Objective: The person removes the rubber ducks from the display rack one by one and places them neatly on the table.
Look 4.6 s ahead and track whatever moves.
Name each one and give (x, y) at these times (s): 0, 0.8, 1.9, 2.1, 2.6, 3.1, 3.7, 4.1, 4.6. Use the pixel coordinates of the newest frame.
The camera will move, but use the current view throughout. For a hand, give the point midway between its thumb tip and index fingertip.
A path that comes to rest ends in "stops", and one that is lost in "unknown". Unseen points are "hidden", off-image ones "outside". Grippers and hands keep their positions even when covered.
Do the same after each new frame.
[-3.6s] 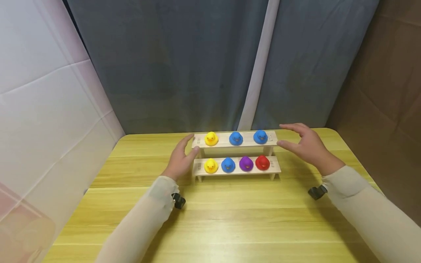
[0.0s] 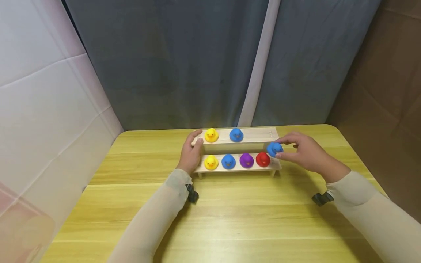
blue rubber duck: (274, 149) (273, 165) (271, 181) (271, 183) stops
right hand: (265, 149) (264, 166) (261, 181) (260, 183) (260, 186) (261, 187) (257, 170) (251, 151) (239, 138)

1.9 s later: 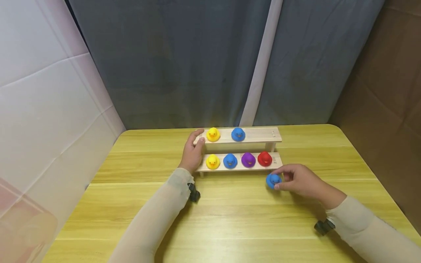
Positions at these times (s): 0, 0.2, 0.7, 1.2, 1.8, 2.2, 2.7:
right hand: (263, 181) (262, 182) (262, 185) (263, 186) (259, 170) (253, 150) (241, 137)

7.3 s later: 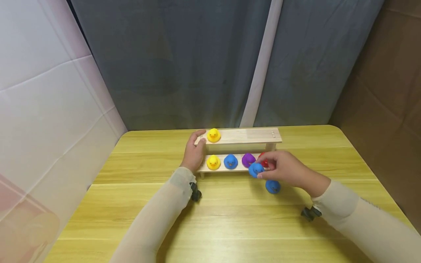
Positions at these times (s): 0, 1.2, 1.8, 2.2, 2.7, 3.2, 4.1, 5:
blue rubber duck: (256, 169) (258, 183) stops
right hand: (247, 171) (247, 184) (246, 185) (246, 186) (246, 185) (246, 187) (261, 139) (258, 131)

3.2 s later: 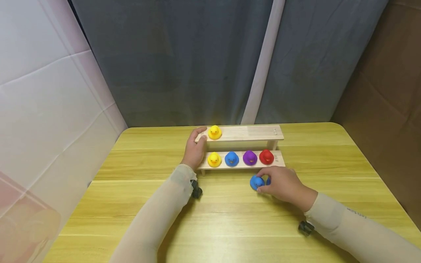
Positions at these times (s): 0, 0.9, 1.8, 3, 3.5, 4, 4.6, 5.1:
left hand: (197, 131) (197, 131) (197, 131) (198, 131) (201, 130) (205, 130) (206, 131) (202, 130)
right hand: (247, 184) (263, 137) (259, 128) stops

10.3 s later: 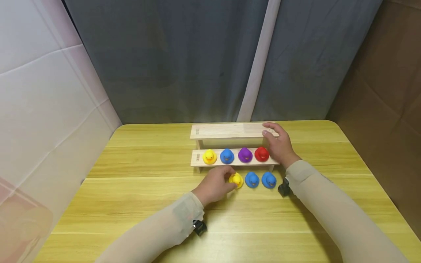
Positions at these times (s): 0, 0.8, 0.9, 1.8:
left hand: (227, 180) (210, 152) (206, 150) (201, 155)

